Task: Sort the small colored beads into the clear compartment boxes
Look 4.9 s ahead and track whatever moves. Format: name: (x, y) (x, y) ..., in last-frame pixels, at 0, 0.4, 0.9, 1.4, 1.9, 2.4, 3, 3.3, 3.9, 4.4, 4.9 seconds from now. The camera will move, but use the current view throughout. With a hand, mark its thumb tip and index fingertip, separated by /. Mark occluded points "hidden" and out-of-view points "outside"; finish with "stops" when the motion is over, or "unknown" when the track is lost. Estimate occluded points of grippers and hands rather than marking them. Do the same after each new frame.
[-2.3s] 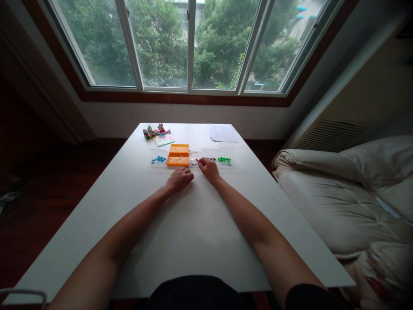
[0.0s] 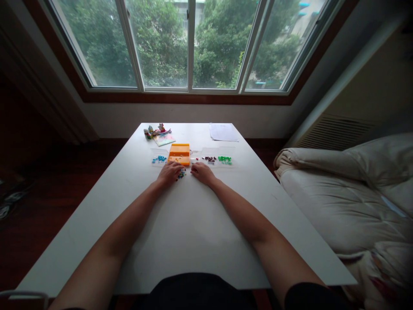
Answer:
dark brown bead: (192, 171) (213, 154) hidden hidden hidden hidden hidden hidden hidden hidden hidden
small orange bead: hidden hidden hidden (175, 168) (172, 168) (172, 167) (171, 160) (175, 159) hidden hidden hidden
left hand: (180, 171)/(185, 169) (181, 171)/(186, 170) (178, 171)/(180, 169) (174, 169)/(177, 168) (171, 169)/(173, 168) (171, 169)/(172, 169) (171, 162)/(172, 160) (173, 162)/(175, 159) (181, 170)/(184, 169) stops
right hand: (192, 172)/(192, 172) (215, 155)/(214, 155) (205, 160)/(203, 160) (196, 169)/(194, 170) stops

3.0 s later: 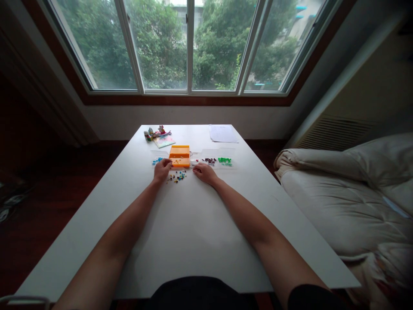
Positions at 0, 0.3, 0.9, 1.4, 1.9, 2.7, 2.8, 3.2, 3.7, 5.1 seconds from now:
left hand: (171, 164)/(172, 163) (173, 164)/(176, 161) (181, 172)/(184, 171) (181, 172)/(185, 171) (182, 173)/(186, 171) (184, 174)/(188, 172) (183, 174)/(188, 172) (183, 174)/(187, 172) (183, 173)/(187, 172) (175, 168)/(179, 165)
right hand: (195, 172)/(194, 172) (195, 172)/(194, 173) (195, 172)/(193, 172) (195, 172)/(194, 173) (196, 170)/(195, 171) (196, 164)/(195, 164) stops

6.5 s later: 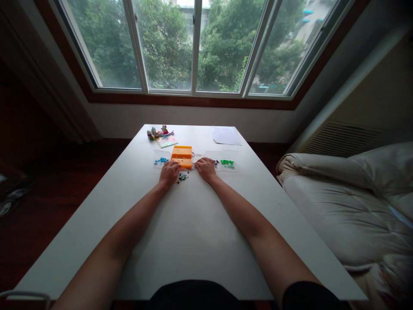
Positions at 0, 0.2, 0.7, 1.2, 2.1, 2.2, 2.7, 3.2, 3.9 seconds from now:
left hand: (179, 168)/(182, 167) (178, 169)/(182, 167) (178, 169)/(182, 167) (186, 175)/(191, 173) (179, 173)/(181, 172) (179, 173)/(181, 173) (179, 173)/(181, 174) (180, 173)/(180, 175) (189, 179)/(191, 179)
right hand: (196, 165)/(195, 166) (196, 164)/(195, 166) (207, 157)/(204, 158) (215, 157)/(211, 159) (192, 175)/(191, 175) (192, 175)/(192, 174) (206, 164)/(205, 164) (211, 174)/(211, 172) (208, 167)/(207, 167)

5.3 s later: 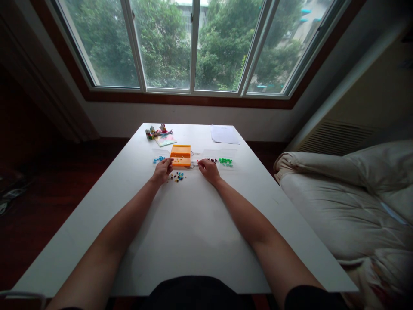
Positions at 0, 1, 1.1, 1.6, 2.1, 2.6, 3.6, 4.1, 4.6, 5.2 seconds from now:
dark brown bead: hidden hidden hidden hidden (193, 177) (206, 159) hidden hidden hidden hidden
left hand: (172, 158)/(172, 160) (185, 168)/(184, 169) (186, 169)/(186, 169) (180, 170)/(182, 170) (180, 173)/(182, 173) (183, 175)/(184, 175) (178, 172)/(180, 172) stops
right hand: (201, 166)/(199, 166) (199, 167)/(197, 168) (198, 168)/(197, 168) (195, 181)/(197, 178) (195, 179)/(194, 177) (208, 159)/(207, 160) (187, 178)/(183, 175) (185, 180)/(182, 177) (188, 176)/(186, 175) (194, 173)/(192, 175)

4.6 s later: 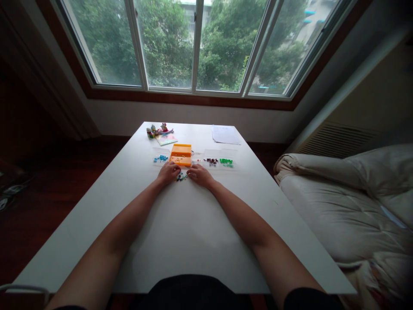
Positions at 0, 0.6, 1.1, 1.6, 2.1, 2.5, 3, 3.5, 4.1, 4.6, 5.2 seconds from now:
small green bead: (187, 174) (193, 173) (191, 173) (194, 172) (223, 155) hidden hidden hidden hidden hidden hidden
small blue bead: hidden hidden hidden hidden hidden hidden (181, 171) (182, 170) (158, 155) hidden hidden
left hand: (179, 170)/(181, 171) (179, 171)/(181, 171) (179, 170)/(181, 171) (179, 170)/(181, 171) (176, 169)/(179, 169) (177, 170)/(180, 170) (180, 172)/(182, 172) (180, 172)/(182, 172) (158, 156)/(158, 154) (164, 161)/(165, 160) (177, 174)/(179, 173)
right hand: (189, 176)/(187, 175) (195, 172)/(193, 175) (194, 175)/(192, 175) (195, 173)/(195, 173) (224, 155)/(223, 155) (219, 158)/(218, 156) (210, 161)/(207, 160) (208, 162)/(206, 161) (208, 162)/(206, 161) (200, 167)/(197, 166) (198, 170)/(196, 170)

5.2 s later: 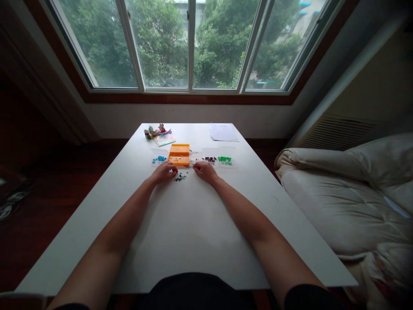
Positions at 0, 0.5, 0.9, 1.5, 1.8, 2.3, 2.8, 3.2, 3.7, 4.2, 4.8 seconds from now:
small orange bead: hidden hidden hidden hidden hidden hidden hidden (182, 174) (179, 166) (174, 158) hidden
left hand: (175, 174)/(177, 173) (174, 172)/(175, 172) (173, 166)/(173, 165) (169, 157)/(168, 157) (171, 156)/(170, 158) (174, 166)/(175, 165) (179, 176)/(181, 176) (181, 176)/(183, 175) (177, 170)/(179, 169) (172, 162)/(175, 156) (168, 164)/(171, 161)
right hand: (196, 169)/(194, 169) (196, 169)/(194, 169) (196, 169)/(194, 170) (196, 169)/(194, 170) (195, 169)/(193, 169) (196, 169)/(193, 169) (196, 169)/(194, 170) (196, 169)/(194, 170) (196, 169)/(194, 170) (196, 169)/(194, 170) (185, 176)/(181, 177)

